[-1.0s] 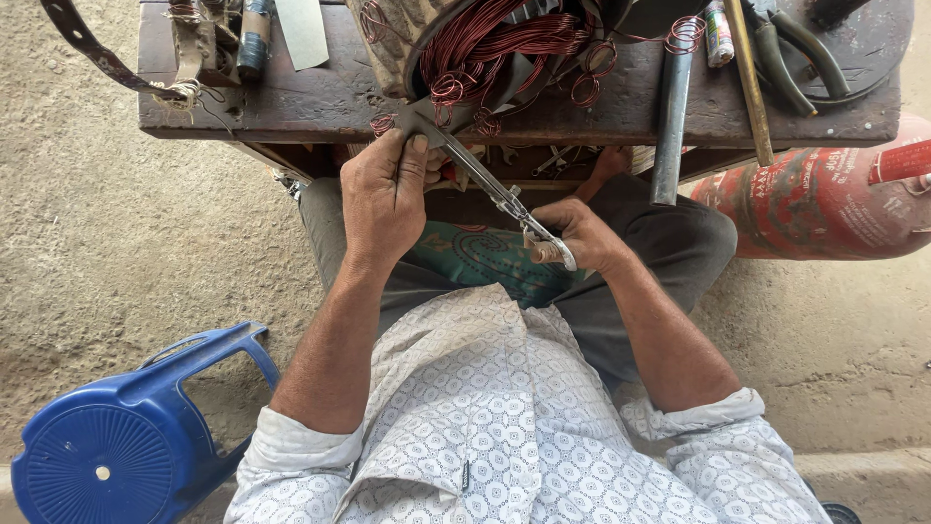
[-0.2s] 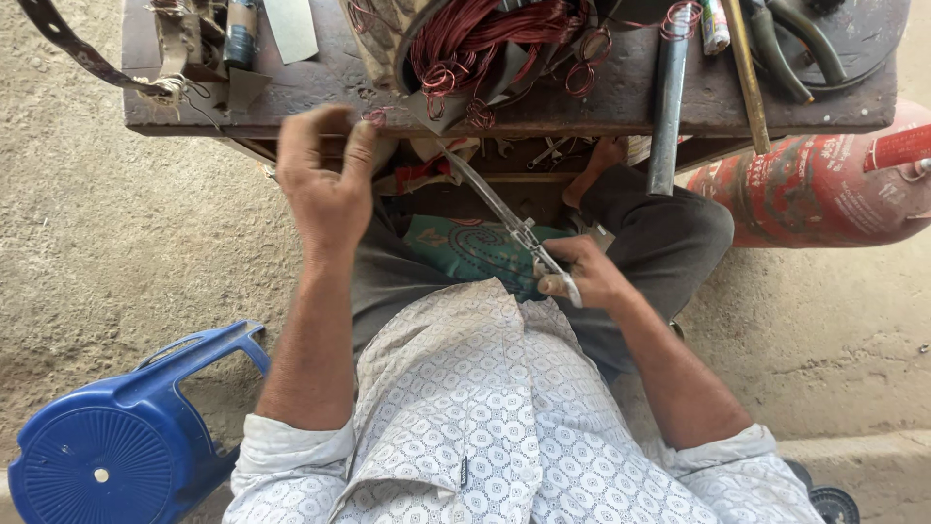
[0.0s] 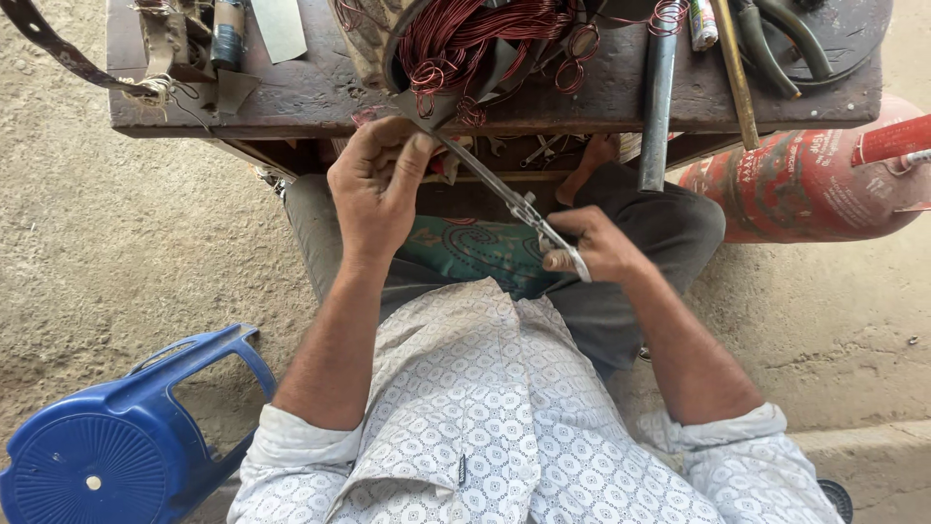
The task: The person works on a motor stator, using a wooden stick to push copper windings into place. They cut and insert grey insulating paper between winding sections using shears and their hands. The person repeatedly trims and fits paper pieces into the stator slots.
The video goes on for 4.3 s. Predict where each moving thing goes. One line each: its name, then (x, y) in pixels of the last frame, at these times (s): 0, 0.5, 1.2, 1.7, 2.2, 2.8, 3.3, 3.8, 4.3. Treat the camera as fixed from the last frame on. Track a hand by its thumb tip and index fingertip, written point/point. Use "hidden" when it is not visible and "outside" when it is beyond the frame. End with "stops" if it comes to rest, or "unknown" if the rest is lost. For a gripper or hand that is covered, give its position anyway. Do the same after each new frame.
metal shears: (521, 208) (521, 181) (528, 181) (527, 178) (525, 179) (513, 204) (464, 239) stops
left hand: (412, 138)/(408, 127) (401, 133)/(386, 105) (423, 138)/(410, 100) (432, 140)/(409, 100) (432, 140)/(411, 102) (419, 157)/(398, 104) (443, 145)/(418, 110) (444, 144)/(399, 98) (443, 143)/(408, 99)
right hand: (542, 269)/(551, 252) (552, 244)/(562, 223) (558, 243)/(566, 216) (554, 239)/(560, 214) (554, 238)/(558, 211) (534, 262)/(541, 244) (501, 292)/(472, 295) (501, 295)/(469, 306) (493, 288)/(466, 300)

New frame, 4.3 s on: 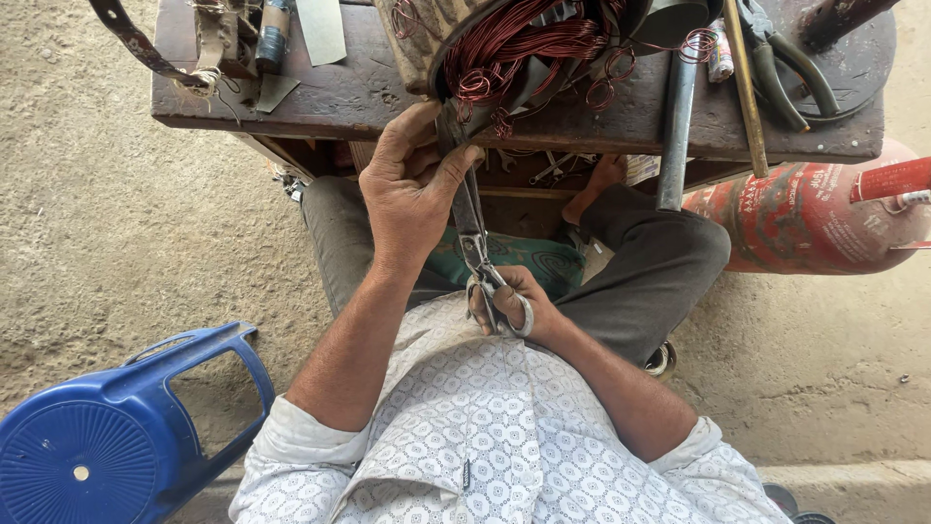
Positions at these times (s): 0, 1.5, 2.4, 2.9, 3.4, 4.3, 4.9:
metal shears: (473, 245) (721, 83) (724, 98) (724, 98) (724, 98) (728, 94) (737, 106)
long grey paper strip: (320, 29) (320, 29) (320, 29) (320, 29) (320, 29) (330, 13) (453, 228)
left hand: (472, 152)/(442, 109) (465, 119)/(472, 123) (509, 153)/(447, 105) (520, 166)/(437, 98) (390, 119)/(383, 96) (304, 34)/outside (405, 247)/(402, 225)
right hand: (507, 296)/(476, 307) (668, 141)/(677, 116) (505, 109)/(513, 88) (502, 104)/(514, 86) (554, 155)/(564, 136) (692, 147)/(716, 133) (471, 230)/(469, 203)

